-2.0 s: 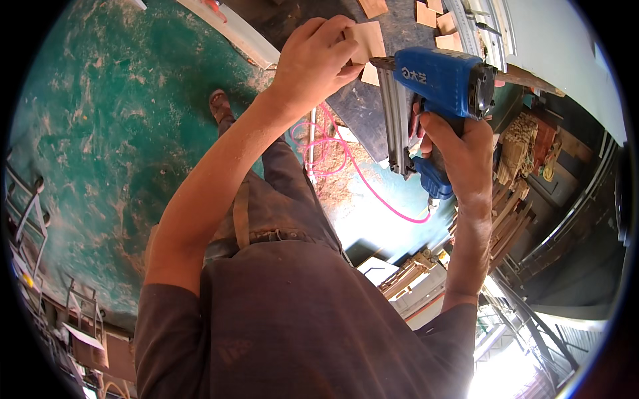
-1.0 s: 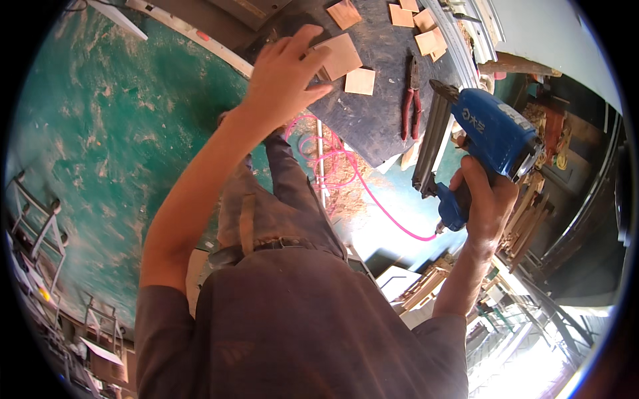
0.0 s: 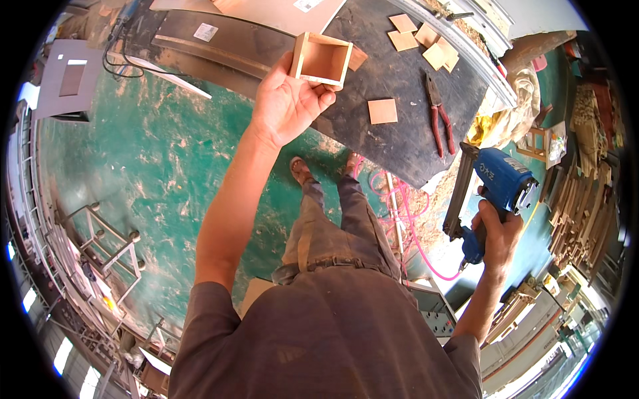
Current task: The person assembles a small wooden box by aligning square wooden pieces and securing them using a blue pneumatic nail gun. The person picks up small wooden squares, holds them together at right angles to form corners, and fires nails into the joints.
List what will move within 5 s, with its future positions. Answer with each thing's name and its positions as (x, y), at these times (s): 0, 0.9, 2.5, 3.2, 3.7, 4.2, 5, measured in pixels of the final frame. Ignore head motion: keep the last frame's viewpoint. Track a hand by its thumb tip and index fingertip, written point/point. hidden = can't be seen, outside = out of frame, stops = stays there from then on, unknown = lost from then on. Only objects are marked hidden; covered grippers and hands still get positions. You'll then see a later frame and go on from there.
blue pneumatic nail gun: (494, 188) (456, 164) (400, 109) (397, 105) (447, 100) (498, 184) (484, 201)
small open wooden box: (321, 61) (341, 93) (344, 93) (344, 94) (344, 94) (336, 79) (305, 111)
left hand: (291, 52)/(331, 50) (343, 110)/(329, 84) (345, 110)/(333, 97) (346, 109)/(334, 99) (347, 111)/(335, 97) (289, 72)/(327, 69) (252, 89)/(305, 78)
right hand: (484, 201)/(483, 190) (443, 187)/(446, 181) (398, 137)/(402, 136) (394, 129)/(401, 129) (438, 130)/(439, 125) (486, 198)/(485, 186) (474, 212)/(472, 206)

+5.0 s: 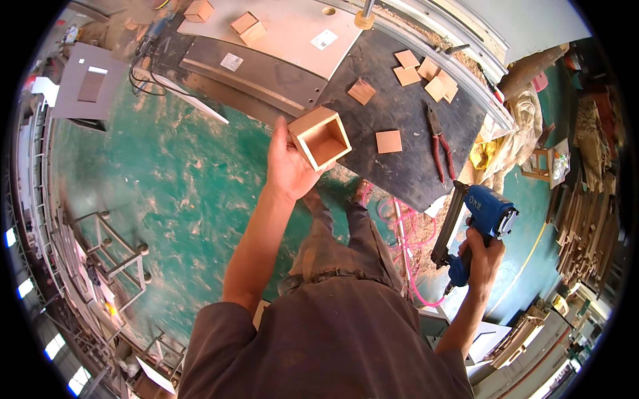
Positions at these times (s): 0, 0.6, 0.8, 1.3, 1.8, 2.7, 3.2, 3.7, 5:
blue pneumatic nail gun: (481, 217) (480, 221) (479, 224) (479, 226) (479, 219) (403, 140) (403, 133) stops
small open wooden box: (319, 139) (320, 133) (319, 138) (331, 136) (337, 125) (349, 124) stops
left hand: (274, 117)/(320, 110) (282, 112)/(331, 114) (285, 113)/(332, 115) (300, 124)/(332, 119) (348, 135)/(331, 111) (353, 139)/(336, 121) stops
right hand: (472, 228)/(471, 223) (470, 231)/(468, 228) (469, 233)/(468, 230) (469, 236)/(468, 233) (467, 229)/(467, 223) (397, 165)/(406, 161) (398, 156)/(403, 156) (396, 156)/(402, 152) (393, 152)/(403, 151)

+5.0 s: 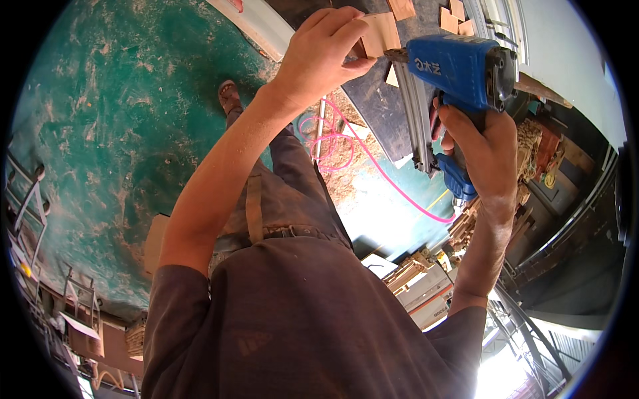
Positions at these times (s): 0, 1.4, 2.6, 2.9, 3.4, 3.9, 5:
blue pneumatic nail gun: (454, 85) (438, 83) (446, 101) stops
small open wooden box: (377, 36) (370, 27) (364, 92) (370, 32) outside outside outside
left hand: (370, 58)/(371, 24) outside (341, 9)/(368, 34) outside/(403, 5) outside outside outside
right hand: (447, 111)/(444, 109) (426, 104)/(450, 92) (374, 136)/(442, 82) (470, 78)/(475, 71) (461, 60)/(466, 57) (452, 40)/(457, 58) (465, 74)/(463, 73)

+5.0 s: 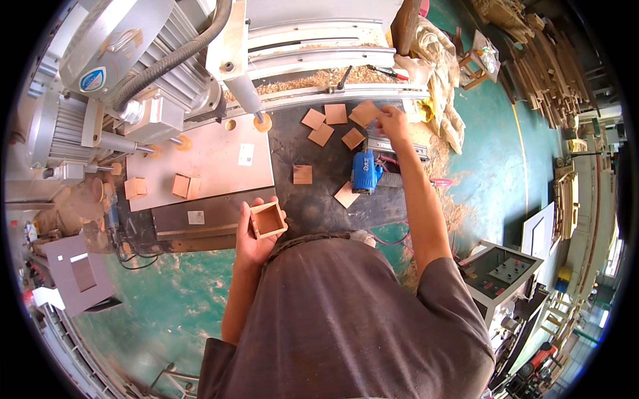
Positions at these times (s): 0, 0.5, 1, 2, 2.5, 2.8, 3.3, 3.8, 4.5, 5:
small open wooden box: (268, 219) (264, 225) (283, 222) (281, 232) (283, 235) (282, 248) (283, 250) (279, 247) (302, 201) (305, 198)
pale wooden square panel: (335, 114) (330, 120) (316, 199) (290, 227) (287, 234) (283, 247) (285, 250) (279, 247) (295, 200) (304, 197)
left hand: (241, 203)/(260, 199) (237, 209)/(259, 204) (259, 206)/(272, 197) (267, 217)/(285, 202) (276, 221)/(288, 194) (276, 237)/(289, 201) (278, 246)/(293, 207) (272, 244)/(290, 203) (298, 212)/(279, 188) (307, 200)/(295, 195)
right hand: (377, 111)/(378, 108) (332, 128)/(332, 114) (324, 195)/(321, 187) (295, 249)/(291, 205) (299, 249)/(293, 210) (300, 256)/(291, 220) (305, 266)/(298, 228) (300, 264)/(292, 224) (305, 208)/(313, 184) (308, 204)/(311, 186)

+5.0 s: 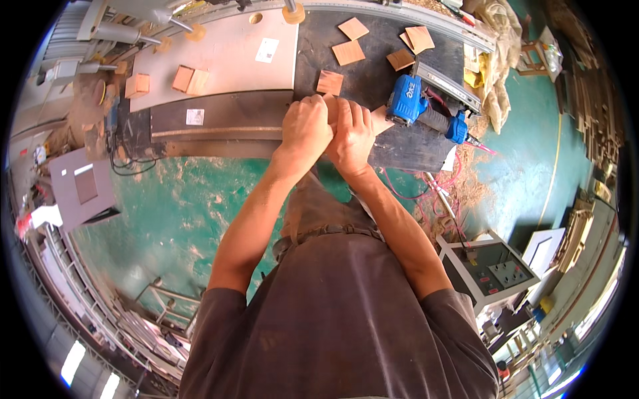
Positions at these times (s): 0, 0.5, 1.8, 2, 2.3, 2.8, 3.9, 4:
pale wooden square panel: (329, 107) (321, 110) (309, 114) (323, 113) stops
left hand: (331, 116)/(318, 107) (318, 120)/(308, 113) (321, 125)/(297, 107) (332, 125)/(314, 106) (336, 123)/(319, 106) (337, 120)/(321, 106) (328, 129)/(314, 117) (327, 128)/(314, 117)
right hand: (331, 121)/(339, 99) (323, 123)/(332, 101) (400, 155)/(404, 139) (377, 136)/(377, 120) (354, 116)/(351, 101) (339, 107)/(339, 100) (347, 108)/(332, 96) (347, 108)/(332, 96)

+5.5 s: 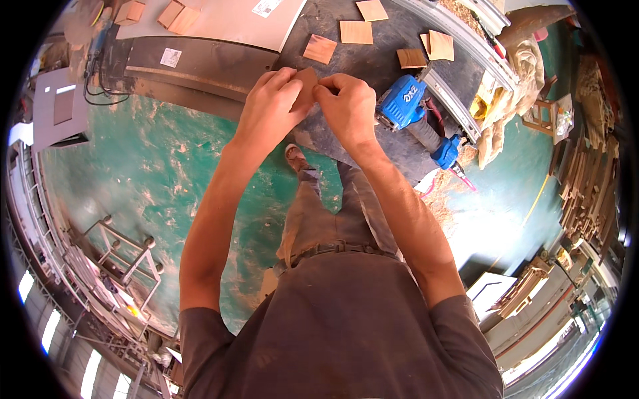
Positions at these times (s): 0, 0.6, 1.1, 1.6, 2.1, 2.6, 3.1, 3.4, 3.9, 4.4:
left hand: (304, 103)/(298, 83) (296, 97)/(268, 79) (312, 105)/(305, 102) (314, 106)/(308, 105) (311, 104)/(303, 100) (309, 103)/(309, 109) (311, 95)/(289, 79) (311, 100)/(302, 84) (309, 103)/(297, 92) (310, 102)/(299, 95)
right hand: (319, 87)/(322, 83) (320, 83)/(326, 80) (330, 81)/(335, 76) (327, 81)/(332, 79) (329, 79)/(339, 79) (324, 77)/(335, 83) (322, 78)/(332, 80) (320, 85)/(327, 81) (324, 97)/(325, 96) (397, 117)/(401, 86)

